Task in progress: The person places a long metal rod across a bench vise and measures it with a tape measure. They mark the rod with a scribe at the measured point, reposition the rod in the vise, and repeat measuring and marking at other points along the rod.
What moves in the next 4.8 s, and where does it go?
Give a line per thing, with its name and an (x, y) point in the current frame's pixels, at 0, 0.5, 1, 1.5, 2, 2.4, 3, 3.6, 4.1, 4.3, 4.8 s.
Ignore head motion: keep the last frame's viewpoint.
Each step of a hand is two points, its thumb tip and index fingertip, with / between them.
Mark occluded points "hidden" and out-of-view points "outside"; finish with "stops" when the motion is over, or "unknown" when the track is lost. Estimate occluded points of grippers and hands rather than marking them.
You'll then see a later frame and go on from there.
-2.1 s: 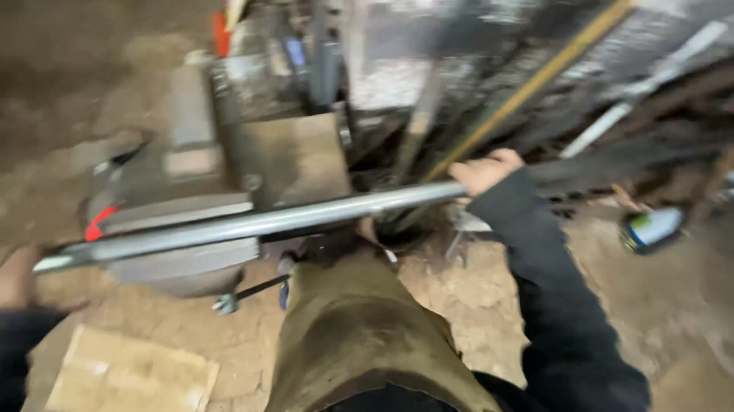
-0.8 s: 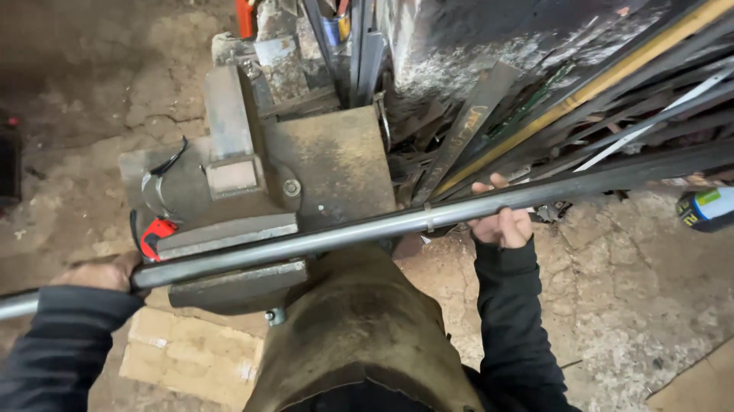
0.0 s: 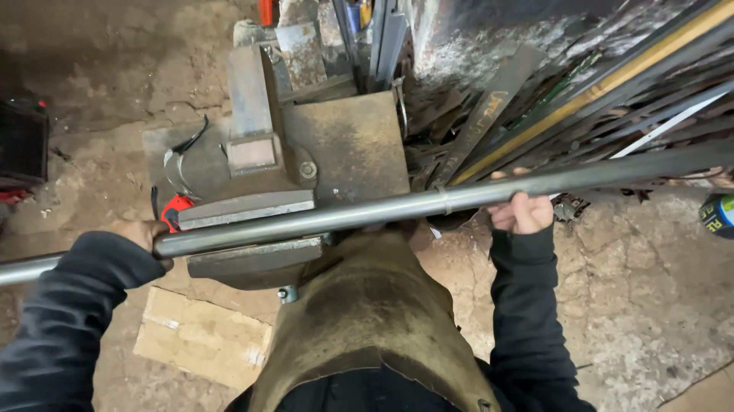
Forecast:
long steel rod: (373, 212) (371, 212) (368, 215) (368, 215) (364, 219) (369, 223) (386, 219) (374, 210) (372, 226) (376, 225) (384, 225)
left hand: (168, 263)/(166, 242) (173, 259)/(164, 242) (169, 267)/(174, 246) (176, 263)/(169, 245) (174, 270)/(181, 249) (180, 277)/(191, 256) (170, 269)/(165, 244) (171, 246)/(157, 248) (171, 267)/(172, 256) (161, 255)/(160, 262) (155, 262)/(153, 259)
right hand: (518, 192)/(518, 172) (517, 187)/(512, 175) (507, 196)/(501, 189) (498, 199)/(503, 181) (494, 198)/(495, 192) (505, 200)/(504, 197) (494, 192)/(493, 190) (550, 171)/(515, 170) (549, 183)/(506, 183) (545, 190)/(515, 197) (563, 193)/(497, 179)

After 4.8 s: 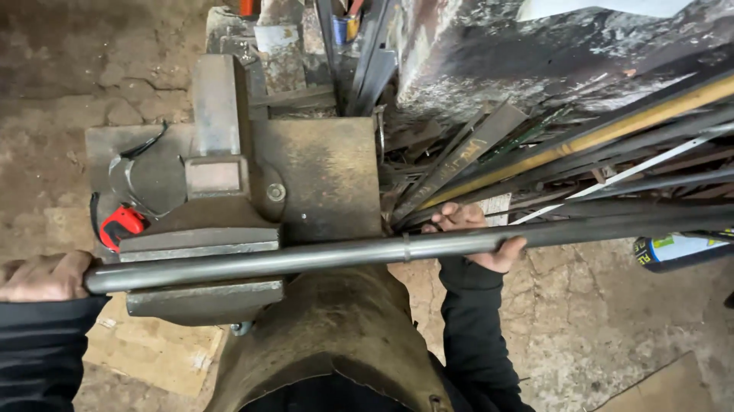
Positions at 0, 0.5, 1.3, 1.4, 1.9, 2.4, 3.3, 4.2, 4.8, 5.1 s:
long steel rod: (350, 253) (348, 250) (308, 251) (301, 252) (294, 257) (285, 252) (344, 246) (282, 252) (256, 257) (262, 246)
red tape measure: (122, 228) (122, 228) (122, 228) (122, 228) (122, 228) (122, 228) (122, 228) (122, 228) (112, 213) (107, 206)
steel vise handle: (241, 327) (241, 327) (241, 327) (241, 327) (241, 327) (241, 327) (241, 327) (292, 283) (280, 365) (293, 309)
left hand: (92, 272)/(89, 269) (92, 269)/(94, 255) (84, 250)/(83, 256) (83, 250)/(83, 255) (114, 281)/(107, 261) (81, 259)/(82, 260) (123, 257)/(120, 246) (136, 268)/(123, 255) (123, 272)/(126, 249) (142, 253)/(147, 235)
right hand: (526, 241)/(465, 219) (514, 227)/(458, 219) (523, 224)/(467, 227) (523, 222)/(468, 227) (504, 231)/(471, 237) (515, 224)/(471, 226) (524, 239)/(469, 199) (303, 302)/(313, 267) (324, 320)/(331, 299) (336, 290)/(349, 273)

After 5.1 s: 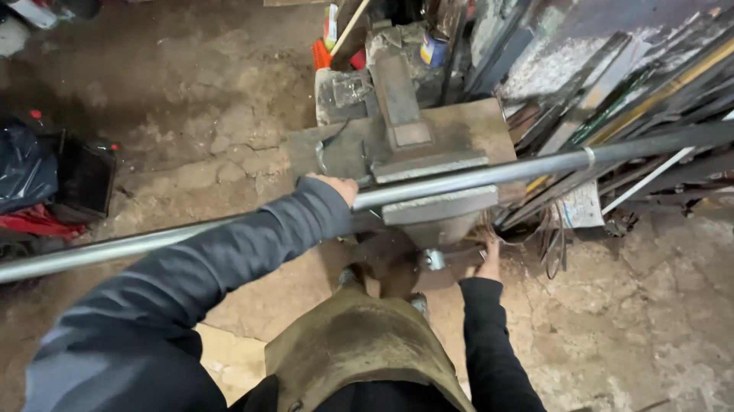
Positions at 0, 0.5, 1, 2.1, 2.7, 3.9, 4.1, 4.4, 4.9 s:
long steel rod: (459, 181) (512, 177) stops
red tape measure: (314, 178) (307, 173) (308, 231) (326, 241) (603, 144) (411, 183) (413, 183) (414, 185) (411, 178)
steel vise handle: (459, 254) (422, 262) stops
left hand: (346, 211)/(345, 199) (315, 212)/(311, 185) (306, 244)/(317, 216) unknown
right hand: (468, 260)/(483, 237) (421, 264)/(435, 245) (378, 285)/(385, 281) outside (589, 293)/(584, 307) (524, 250)/(528, 250) (516, 253)/(522, 251) (521, 247)/(525, 246) (541, 203)/(560, 181)

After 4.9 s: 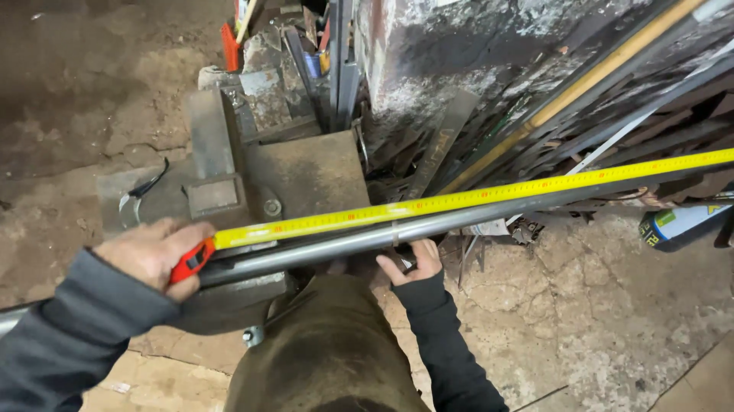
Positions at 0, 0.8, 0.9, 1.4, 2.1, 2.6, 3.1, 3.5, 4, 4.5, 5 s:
red tape measure: (192, 261) (197, 275) (196, 292) (196, 340) (292, 334) (355, 318) (325, 326) (296, 340) (302, 339) (302, 335) (286, 325)
thin metal scribe: hidden hidden hidden hidden (105, 254) (105, 254) (129, 240) (130, 243) (122, 257) (124, 303) (126, 369)
left hand: (202, 276)/(214, 226) (201, 288)/(220, 243) (199, 301)/(219, 257) (191, 355)/(208, 302) (223, 383)/(226, 341) (186, 294)/(189, 283) (206, 256)/(204, 249) (202, 256)/(204, 249) (203, 256)/(201, 247) (204, 323)/(204, 322) (185, 361)/(190, 353)
right hand: (383, 256)/(403, 232) (414, 261)/(419, 266) (413, 269)/(418, 273) (461, 239)/(433, 238) (340, 313)/(327, 297) (378, 317)/(344, 293) (349, 331)/(318, 306) (322, 350)/(290, 314) (329, 347)/(298, 313) (329, 342)/(300, 324) (294, 331)/(280, 303)

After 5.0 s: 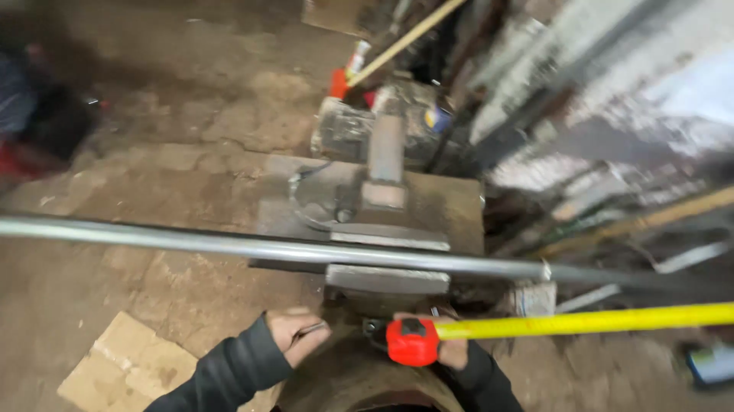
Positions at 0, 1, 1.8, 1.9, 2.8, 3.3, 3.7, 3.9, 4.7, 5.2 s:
red tape measure: (412, 341) (412, 272) (400, 263) (403, 265) (407, 264) (407, 264) (409, 264) (412, 261) (416, 265) (422, 269)
thin metal scribe: (310, 330) (437, 289) (422, 279) (424, 280) (427, 283) (426, 283) (429, 282) (439, 280) (517, 280) (632, 345)
left hand: (325, 344)/(320, 338) (400, 286)/(414, 254) (387, 277)/(402, 246) (389, 278)/(404, 246) (387, 276)/(406, 248) (387, 275)/(406, 247) (389, 274)/(407, 246) (395, 271)/(411, 246) (400, 274)/(418, 247) (410, 279)/(424, 251)
right hand: (430, 348)/(401, 320) (520, 309)/(528, 266) (506, 303)/(502, 270) (506, 304)/(508, 270) (507, 307)/(506, 272) (507, 308)/(503, 272) (517, 315)/(516, 264) (515, 353)/(515, 335) (490, 292)/(485, 286) (599, 322)/(588, 326)

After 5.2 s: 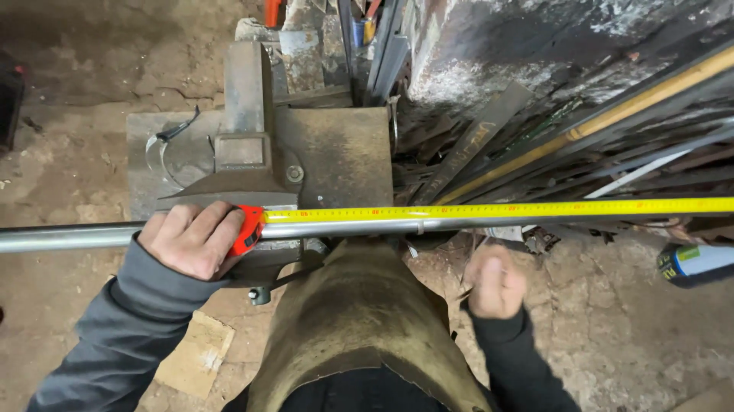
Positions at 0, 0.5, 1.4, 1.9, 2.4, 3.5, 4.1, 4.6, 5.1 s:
red tape measure: (247, 229) (244, 224) (246, 227) (245, 227) (246, 227) (244, 221) (286, 269) (334, 310) (189, 293)
thin metal scribe: (468, 292) (527, 323) (460, 290) (458, 287) (457, 287) (465, 295) (613, 280) (452, 317) hidden
left hand: (237, 243)/(240, 209) (233, 241)/(238, 209) (226, 240)/(236, 209) (225, 240)/(236, 209) (226, 240)/(236, 211) (229, 232)/(235, 205) (264, 276)/(281, 243) (332, 322)/(332, 292) (195, 291)/(189, 274)
right hand: (477, 257)/(472, 261) (492, 288)/(471, 304) (457, 286)/(453, 301) (454, 282)/(450, 297) (450, 279)/(450, 296) (455, 274)/(457, 296) (609, 246)/(570, 249) (412, 290)/(394, 288) (366, 320)/(375, 319)

